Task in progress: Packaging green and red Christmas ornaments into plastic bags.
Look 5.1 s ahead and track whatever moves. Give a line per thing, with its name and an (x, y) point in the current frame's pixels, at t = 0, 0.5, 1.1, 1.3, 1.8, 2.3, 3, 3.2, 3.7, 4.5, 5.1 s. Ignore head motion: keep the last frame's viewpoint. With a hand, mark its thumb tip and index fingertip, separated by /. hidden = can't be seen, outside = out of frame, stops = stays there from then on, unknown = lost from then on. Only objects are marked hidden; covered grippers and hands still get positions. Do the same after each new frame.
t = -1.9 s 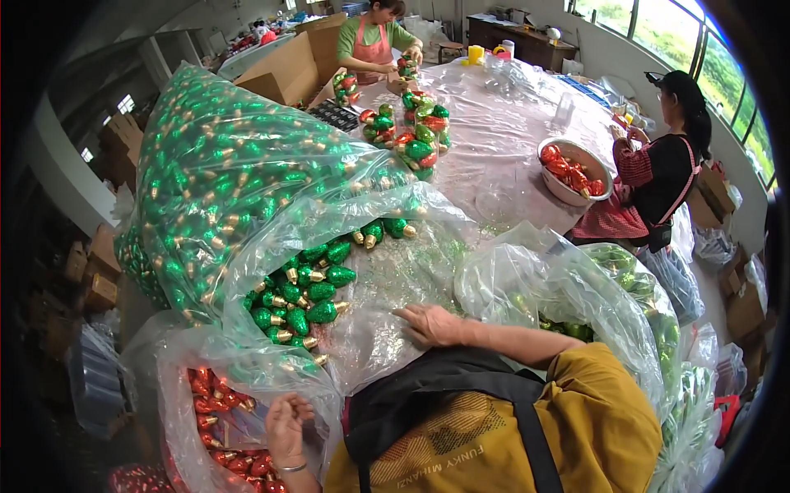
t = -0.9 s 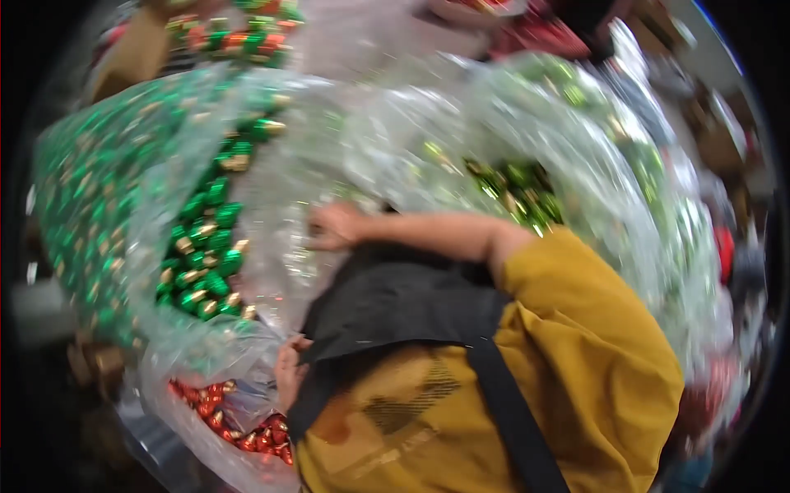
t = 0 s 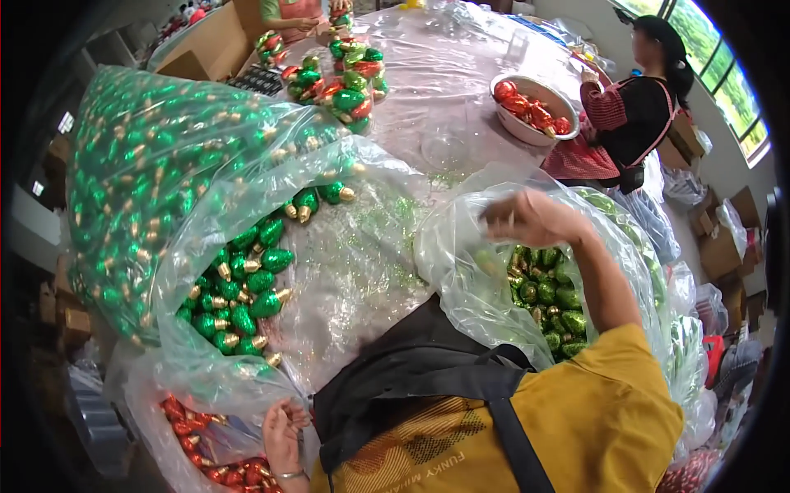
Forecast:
clear plastic tub: (447, 147) (447, 147) (466, 150) (469, 158) (346, 331) (322, 306) (322, 306) (333, 319) (327, 349) (339, 340) (351, 335)
red bulb ornament: hidden hidden hidden hidden (168, 392) (176, 415) (322, 290) (326, 307) (326, 307) (327, 323) (328, 325)
lime green bulb ornament: hidden hidden hidden hidden hidden hidden (540, 244) (346, 269) (333, 342) (343, 335) hidden
dark green bulb ornament: hidden hidden hidden hidden hidden hidden hidden (297, 240) (325, 178) (332, 258) (345, 341)
left hand: (279, 408)/(288, 400) (277, 415)/(286, 407) (225, 465)/(228, 459) (237, 481)/(243, 479) (187, 389)/(175, 383) (189, 413)/(163, 411) (327, 332)/(315, 309) (328, 344)/(321, 333) (326, 379)/(326, 369) (344, 369)/(348, 351) (351, 372)/(351, 360)
right hand: (491, 238)/(488, 217) (434, 128)/(453, 124) (468, 137)/(478, 135) (465, 126)/(472, 126) (357, 322)/(351, 310) (526, 286)/(520, 272) (529, 255)/(554, 254) (362, 298)/(361, 264) (327, 196)/(333, 173) (331, 315)/(318, 298) (352, 336)/(343, 331)

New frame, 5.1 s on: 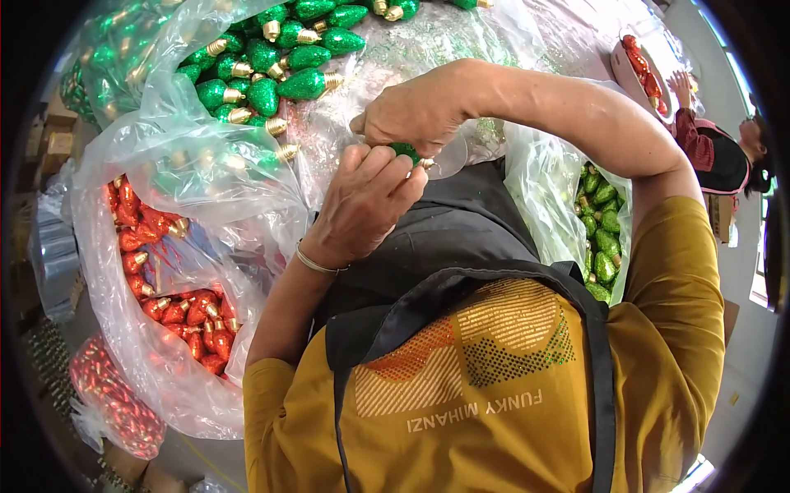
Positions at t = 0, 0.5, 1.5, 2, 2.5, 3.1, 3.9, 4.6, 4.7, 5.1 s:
clear plastic tub: (422, 145) (426, 154) (382, 138) stops
dark green bulb ornament: (405, 153) (430, 158) (400, 150) stops
red bulb ornament: hidden hidden hidden hidden (143, 223) (397, 76) (412, 167) (415, 178) (416, 180) (417, 186)
lime green bulb ornament: hidden hidden hidden hidden (597, 155) (462, 110) (445, 106) (352, 118) (343, 128) (424, 19)
left hand: (408, 191)/(417, 174) (403, 197)/(424, 174) (240, 169)/(243, 135) (195, 306)/(185, 305) (159, 210)/(150, 213) (404, 98)/(395, 43) (402, 200)/(400, 175) (400, 201)/(396, 193) (400, 204)/(396, 195) (388, 198)/(388, 188)
right hand: (415, 151)/(405, 141) (419, 145)/(419, 139) (553, 221)/(559, 211) (722, 157)/(714, 150) (605, 147)/(588, 143) (461, 123)/(433, 101) (430, 108)/(426, 102) (383, 84)/(383, 63) (386, 83)/(384, 58) outside

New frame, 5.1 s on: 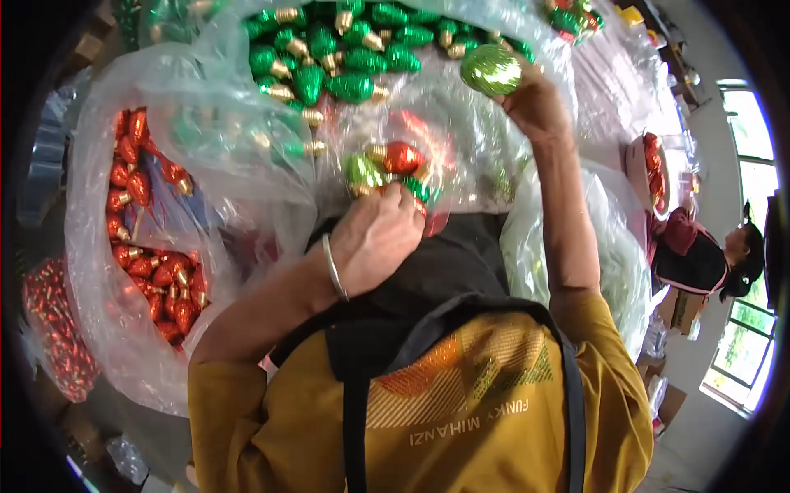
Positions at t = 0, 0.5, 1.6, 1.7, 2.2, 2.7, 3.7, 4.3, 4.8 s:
clear plastic tub: (397, 182) (397, 182) (397, 182) (397, 182) (397, 182) (397, 182) (431, 183) (422, 170) (425, 170)
red bulb ornament: (430, 219) (427, 210) hidden hidden (427, 201) (444, 197) (418, 189) stops
lime green bulb ornament: (491, 70) (435, 173) hidden hidden (440, 155) (425, 131) stops
dark green bulb ornament: hidden hidden hidden hidden hidden (426, 12) (446, 114) (409, 141) (400, 141)
left hand: (399, 223)/(402, 214) (403, 220)/(403, 218) (402, 217)/(407, 210) (406, 213)/(408, 205) (417, 225)/(409, 208) (417, 213)/(425, 194) (390, 212)/(413, 194) (397, 210)/(410, 192) (400, 201)/(414, 187)
right hand: (525, 47)/(505, 45) (422, 136)/(426, 124) (452, 211)/(429, 175) (446, 206)/(427, 170) (448, 175)/(440, 147) (405, 63)/(417, 51) (431, 157)/(420, 142) (448, 154)/(436, 128) (410, 140)/(425, 129)

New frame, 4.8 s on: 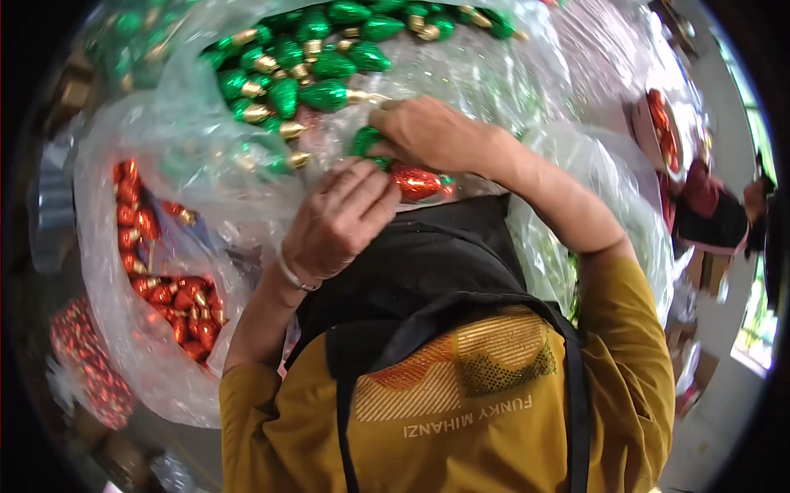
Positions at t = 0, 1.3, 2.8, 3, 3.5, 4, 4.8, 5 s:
clear plastic tub: (401, 170) (372, 181) (372, 181) (372, 181) (372, 181) (372, 181) (388, 156) (477, 169)
red bulb ornament: (416, 184) (416, 184) (416, 184) (416, 184) (416, 184) (444, 188) (490, 197) (501, 200)
dark green bulb ornament: (369, 145) (348, 185) (348, 185) (348, 185) (348, 185) hidden hidden hidden
red bulb ornament: hidden hidden (367, 126) (375, 130) (377, 130) (363, 135) (390, 127) (476, 111)
lime green bulb ornament: hidden (589, 172) (415, 167) (407, 167) (392, 156) (367, 191) (449, 156) (469, 149)
dark green bulb ornament: hidden hidden (399, 130) (397, 143) (390, 178) (400, 160) (427, 137) (508, 126)
left hand: (380, 206)/(391, 190) (178, 297)/(173, 295) (361, 144)/(367, 92) (360, 142)/(375, 97) (353, 141)/(355, 128) (355, 147)/(365, 117) (394, 178)/(413, 127) (410, 138)/(410, 77)
right hand: (383, 141)/(398, 126) (560, 170)/(570, 169) (389, 145)/(425, 121) (392, 146)/(428, 122) (368, 120)/(347, 104) (386, 173)/(385, 148) (407, 209)/(408, 190) (504, 188)/(502, 167)

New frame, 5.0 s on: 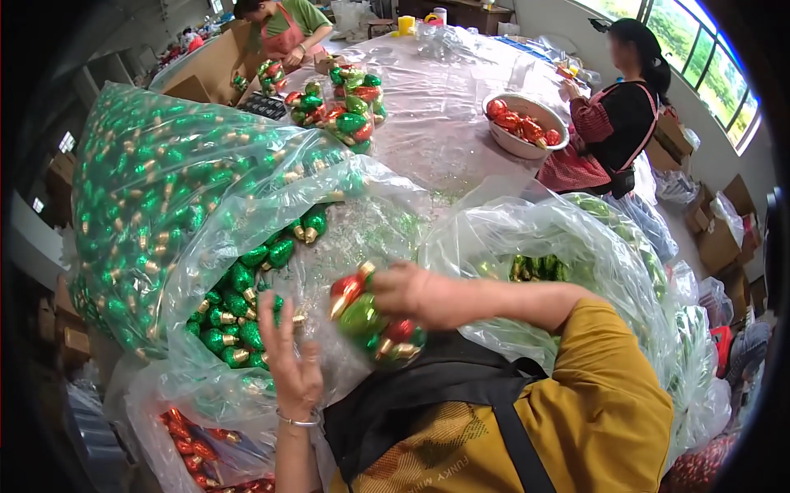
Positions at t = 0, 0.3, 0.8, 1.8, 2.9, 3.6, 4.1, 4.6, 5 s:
clear plastic tub: (377, 323) (423, 135) (366, 136) (334, 123) hidden hidden hidden hidden hidden
clear plastic tub: hidden (511, 70) (511, 70) (450, 74) (447, 296) (332, 304) (332, 304) (332, 304) (334, 319)
red bulb ornament: (399, 333) (443, 147) hidden hidden hidden hidden hidden hidden hidden
red bulb ornament: (348, 292) (421, 92) (366, 107) hidden hidden hidden hidden hidden hidden
lime green bulb ornament: (360, 317) (421, 111) (356, 126) hidden hidden hidden hidden hidden hidden
red bulb ornament: hidden hidden hidden hidden (189, 437) (266, 342) (284, 335) (304, 327) (322, 320)
dark green bulb ornament: hidden hidden hidden hidden hidden (277, 329) (276, 315) (329, 288) (332, 365)
lime green bulb ornament: hidden hidden hidden hidden hidden (549, 282) (450, 248) (355, 289) (331, 340)
left hand: (317, 339)/(297, 304) (296, 355)/(288, 341) (320, 325)/(317, 316) (334, 319)/(330, 309) (199, 433)/(192, 441) (266, 348)/(253, 325) (281, 322)/(270, 301) (331, 294)/(317, 277) (323, 344)/(308, 323)
right hand: (400, 322)/(388, 312) (444, 129)/(439, 121) (365, 143)/(364, 126) (451, 86)/(456, 83) (475, 234)/(474, 224) (546, 294)/(543, 284) (440, 279)/(443, 228) (359, 304)/(349, 289) (372, 313)/(365, 303)

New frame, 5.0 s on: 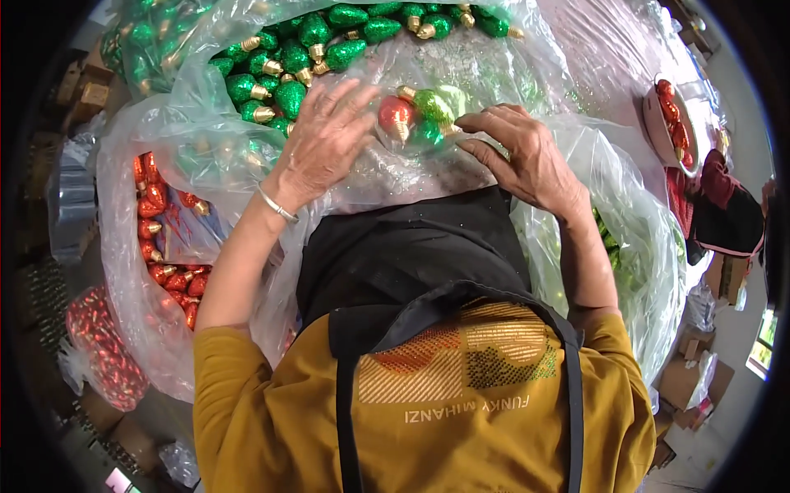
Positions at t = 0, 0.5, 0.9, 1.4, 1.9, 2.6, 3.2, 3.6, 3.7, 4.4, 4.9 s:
clear plastic tub: (420, 121) (406, 132) (397, 170) (370, 158) stops
red bulb ornament: (396, 116) (387, 120) (374, 159) (348, 147) (348, 147) (348, 147) (348, 147) (348, 147) (348, 147) hidden hidden
lime green bulb ornament: hidden hidden hidden hidden hidden (452, 47) (475, 70) (492, 89) (483, 109) (457, 160) (437, 169)
dark green bulb ornament: hidden hidden hidden hidden hidden hidden (389, 23) (450, 60) (449, 83) (420, 131) (400, 139)
red bulb ornament: hidden hidden hidden hidden hidden hidden hidden (166, 191) (200, 139) (356, 150) hidden
left hand: (379, 143)/(379, 109) (377, 148)/(378, 136) (346, 180)/(357, 172) (312, 198)/(323, 185) (293, 150)/(317, 139) (196, 253)/(188, 251) (190, 210)/(181, 210) (183, 185)/(164, 182) (223, 154)/(187, 132) (368, 138)/(363, 138) (398, 162)/(395, 151)
right hand: (470, 145)/(468, 129) (415, 125)/(416, 113) (398, 184)/(387, 160) (603, 231)/(609, 242) (571, 208)/(589, 196) (452, 61)/(449, 33) (385, 39)/(389, 12) (442, 62)/(446, 44) (459, 82)/(458, 54) (423, 149)/(427, 105) (393, 159)/(414, 110)

